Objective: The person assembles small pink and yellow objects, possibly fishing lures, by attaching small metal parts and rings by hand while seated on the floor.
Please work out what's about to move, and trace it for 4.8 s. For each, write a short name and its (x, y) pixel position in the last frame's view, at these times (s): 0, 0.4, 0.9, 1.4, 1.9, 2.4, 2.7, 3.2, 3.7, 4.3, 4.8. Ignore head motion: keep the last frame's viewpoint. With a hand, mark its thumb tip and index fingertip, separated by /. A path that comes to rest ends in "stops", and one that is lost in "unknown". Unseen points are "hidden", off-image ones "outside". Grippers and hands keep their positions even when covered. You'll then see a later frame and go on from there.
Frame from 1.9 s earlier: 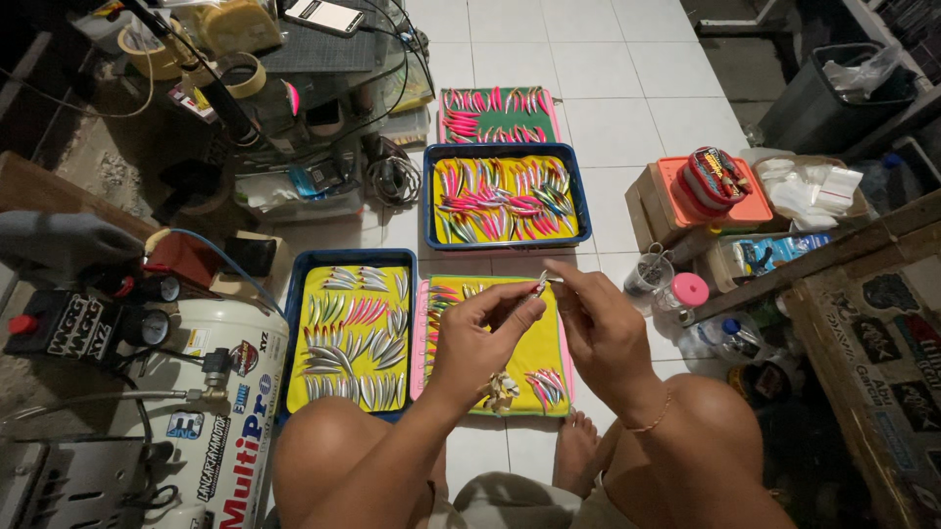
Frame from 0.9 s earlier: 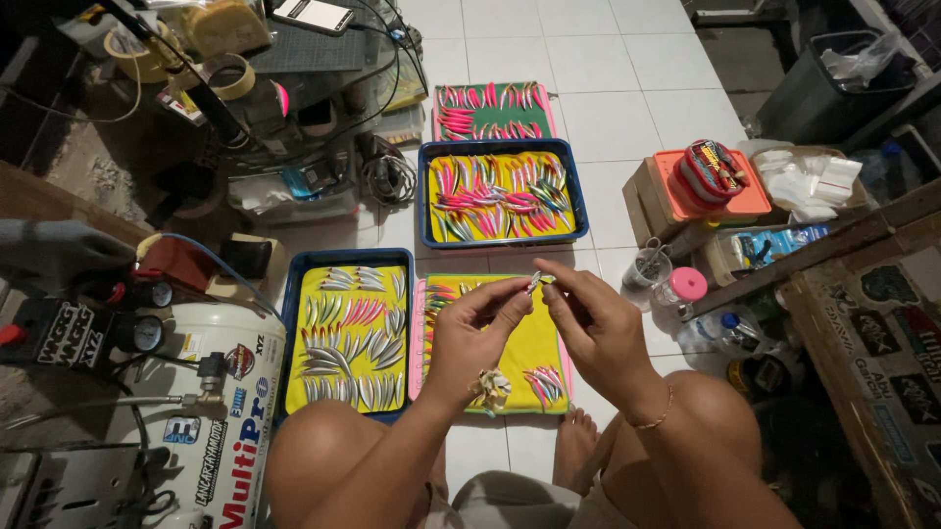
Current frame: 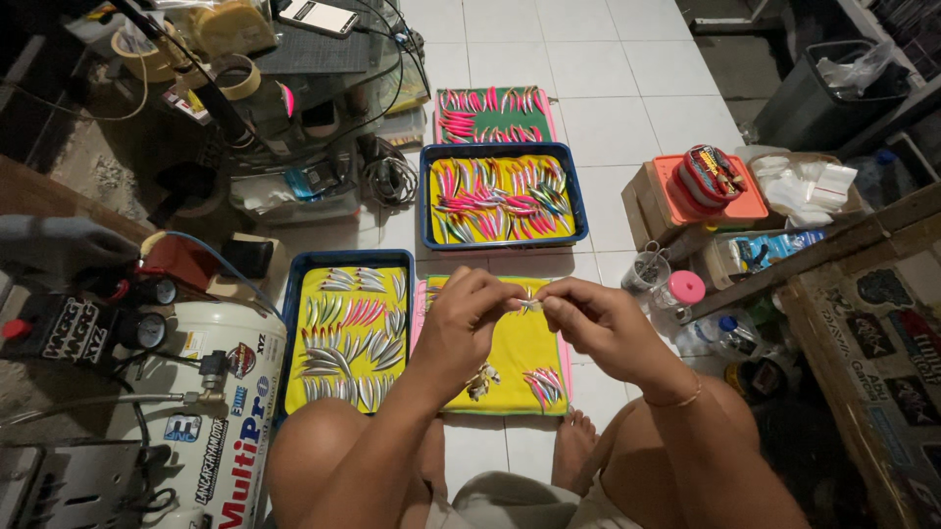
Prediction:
silver-blue fishing lure: (523, 303) (524, 311) (540, 317) (533, 315) (499, 279) (507, 290) (503, 285) (521, 307) (522, 299) (534, 306) (529, 303)
left hand: (511, 297)/(528, 294) (512, 303)/(533, 303) (534, 313)/(548, 313) (529, 316)/(542, 309) (512, 294)/(501, 268) (516, 300)/(518, 279) (513, 294)/(514, 273) (528, 311)/(533, 295) (516, 288)/(535, 306) (536, 313)/(543, 305) (527, 310)/(539, 299)
right hand: (553, 302)/(535, 305) (551, 308)/(534, 316) (580, 284)/(561, 282) (546, 324)/(542, 308) (531, 317)/(528, 308) (536, 309)/(531, 314) (527, 321)/(528, 310) (537, 313)/(532, 311) (537, 296)/(533, 290) (555, 288)/(543, 291) (543, 318)/(545, 295)

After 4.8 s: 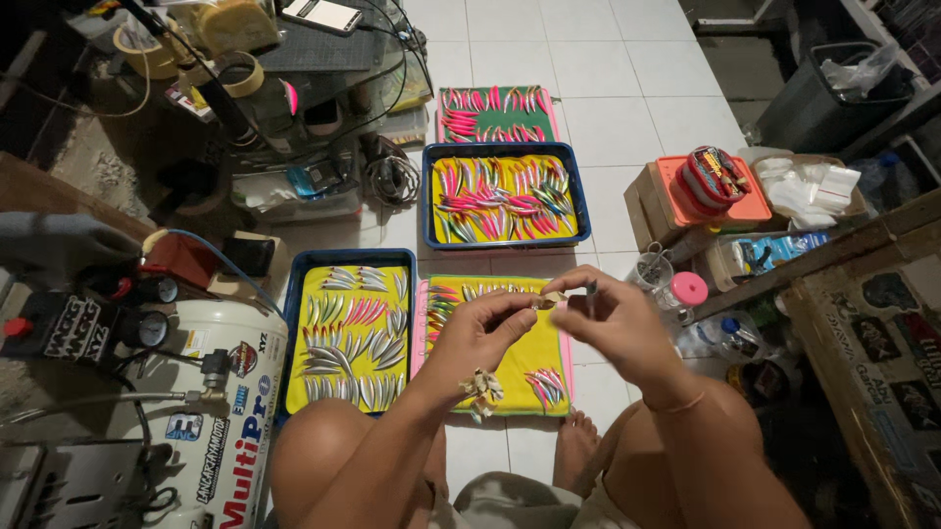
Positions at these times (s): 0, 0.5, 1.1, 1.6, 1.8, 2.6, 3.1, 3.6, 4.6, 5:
silver-blue fishing lure: (535, 303) (543, 311) (535, 301) (528, 293) (530, 296) (499, 293) (509, 287) (520, 297) (508, 298) (512, 294)
small teal-handled craft knife: (590, 298) (584, 300) (587, 289) (615, 288) (574, 324) (563, 343) (556, 355) (561, 328) stops
left hand: (534, 309)/(546, 298) (544, 318)/(550, 310) (543, 309)/(555, 303) (531, 297)/(538, 281) (526, 294)/(531, 288) (496, 279)/(502, 271) (492, 271)/(493, 260) (503, 277)/(506, 261) (484, 270)/(498, 273) (491, 264)/(505, 272)
right hand: (549, 318)/(551, 294) (557, 297)/(552, 302) (561, 289)/(550, 306) (577, 280)/(566, 271) (532, 309)/(530, 304) (478, 375)/(474, 352) (508, 339)/(505, 305) (523, 311)/(511, 297) (528, 312)/(512, 302) (528, 305)/(517, 295)

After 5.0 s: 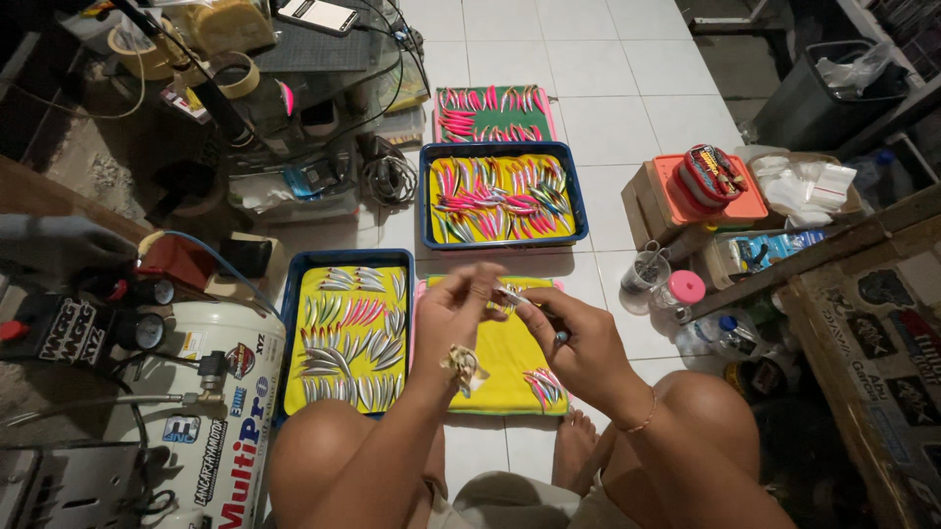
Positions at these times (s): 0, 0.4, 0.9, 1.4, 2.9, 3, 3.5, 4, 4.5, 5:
left hand: (488, 265)/(502, 273) (498, 272)/(507, 278) (494, 276)/(490, 271) (499, 275)/(477, 274) (491, 276)/(495, 283) (486, 270)/(493, 286) (493, 271)/(510, 282) (492, 276)/(496, 278) (471, 260)/(488, 281) (494, 274)/(504, 282)

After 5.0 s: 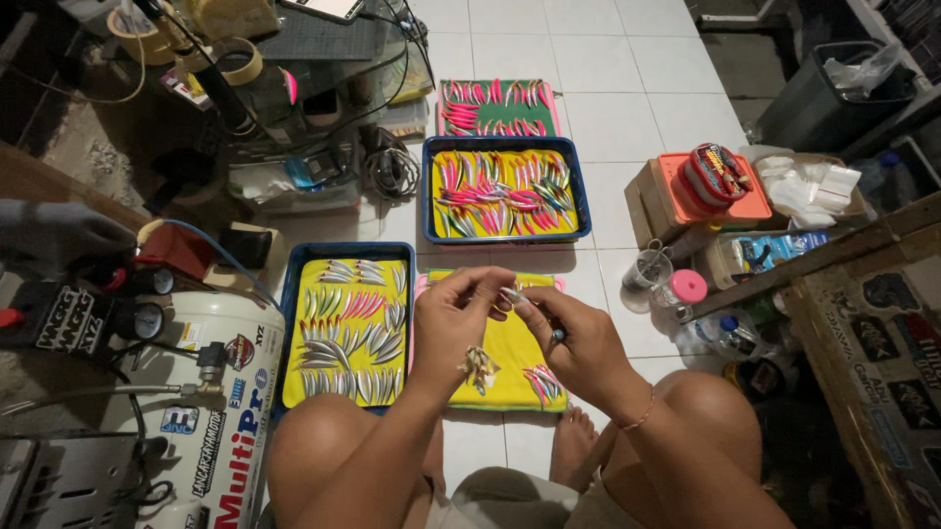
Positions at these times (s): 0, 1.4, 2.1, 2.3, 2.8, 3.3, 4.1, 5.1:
left hand: (501, 270)/(511, 279) (493, 267)/(496, 268) (502, 269)/(499, 268) (481, 263)/(487, 265) (502, 278)/(494, 276) (500, 275)/(495, 275) (506, 279)/(496, 278) (494, 273)/(500, 272)

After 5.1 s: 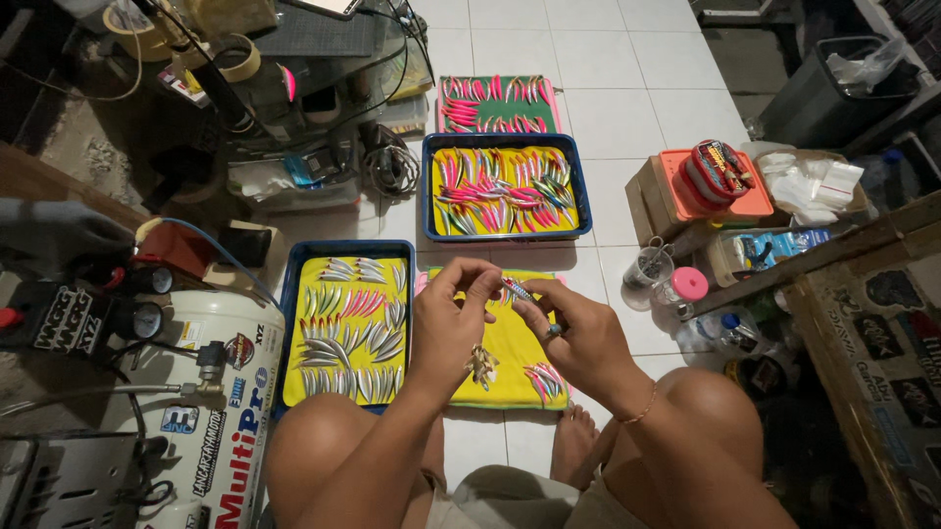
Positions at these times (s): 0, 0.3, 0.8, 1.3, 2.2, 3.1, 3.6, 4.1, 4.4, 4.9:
silver-blue fishing lure: (518, 291) (526, 294) (524, 289) (526, 289) (525, 289) (525, 289) (525, 289) (527, 290) (528, 266) (536, 240)
small teal-handled craft knife: (554, 328) (556, 327) (557, 327) (558, 327) (555, 324) (552, 323) (555, 324) (560, 322) (580, 294) hidden
left hand: (495, 272)/(500, 271) (512, 282)/(501, 275) (496, 268)/(502, 274) (508, 275)/(500, 276) (492, 264)/(496, 273) (503, 273)/(494, 264) (511, 274)/(511, 265) (508, 273)/(511, 268) (474, 254)/(481, 260) (451, 238)/(451, 246)
right hand: (525, 304)/(520, 285) (526, 302)/(519, 284) (527, 302)/(520, 286) (527, 303)/(521, 282) (529, 303)/(522, 283) (532, 303)/(521, 283) (526, 304)/(514, 289) (523, 305)/(516, 288) (531, 288)/(533, 272) (531, 256)/(543, 261)

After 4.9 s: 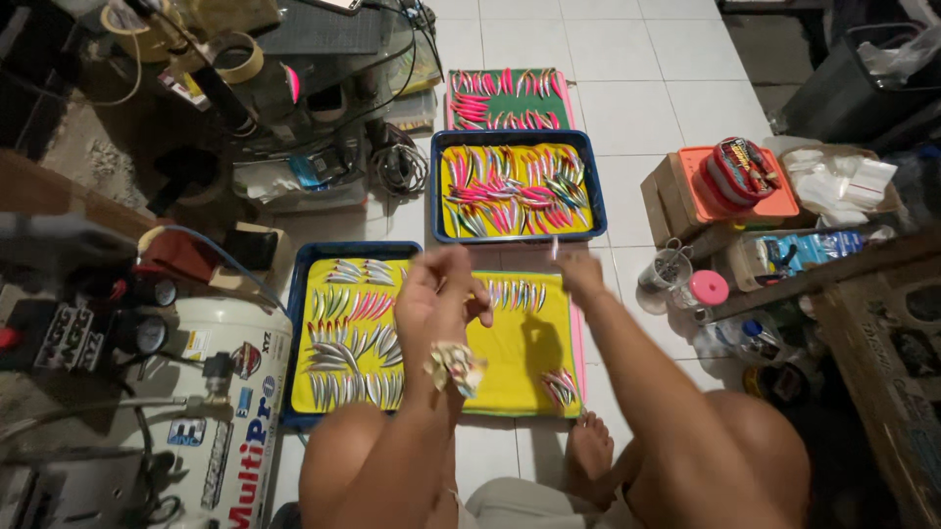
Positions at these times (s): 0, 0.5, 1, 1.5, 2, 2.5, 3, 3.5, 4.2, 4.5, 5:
silver-blue fishing lure: (554, 251) (550, 280) (547, 300) hidden hidden hidden hidden hidden hidden hidden hidden
pink and white fishing lure: hidden hidden hidden (533, 300) (558, 321) (545, 347) (565, 315) (560, 310) (542, 329) (554, 317) (553, 319)
small teal-handled craft knife: hidden hidden hidden hidden (616, 321) (617, 342) (624, 346) (626, 356) (632, 348) (634, 345) (638, 339)
left hand: (464, 253)/(464, 259) (472, 258)/(468, 245) (458, 246)/(472, 267) (490, 252)/(502, 263) (552, 321)/(566, 329) (546, 319)/(564, 332) (563, 331)/(565, 320) (564, 326)/(559, 309) (561, 320)/(558, 312) (558, 322)/(559, 314) (551, 315)/(556, 311)
right hand: (545, 258)/(557, 262) (553, 300)/(558, 301) (542, 378)/(550, 371) (538, 298)/(542, 299) (571, 303)/(563, 295) (575, 315)/(567, 308) (579, 318)/(567, 314) (582, 314)/(568, 304) (581, 312)/(564, 296) (580, 316)/(563, 308) (588, 314)/(580, 289)

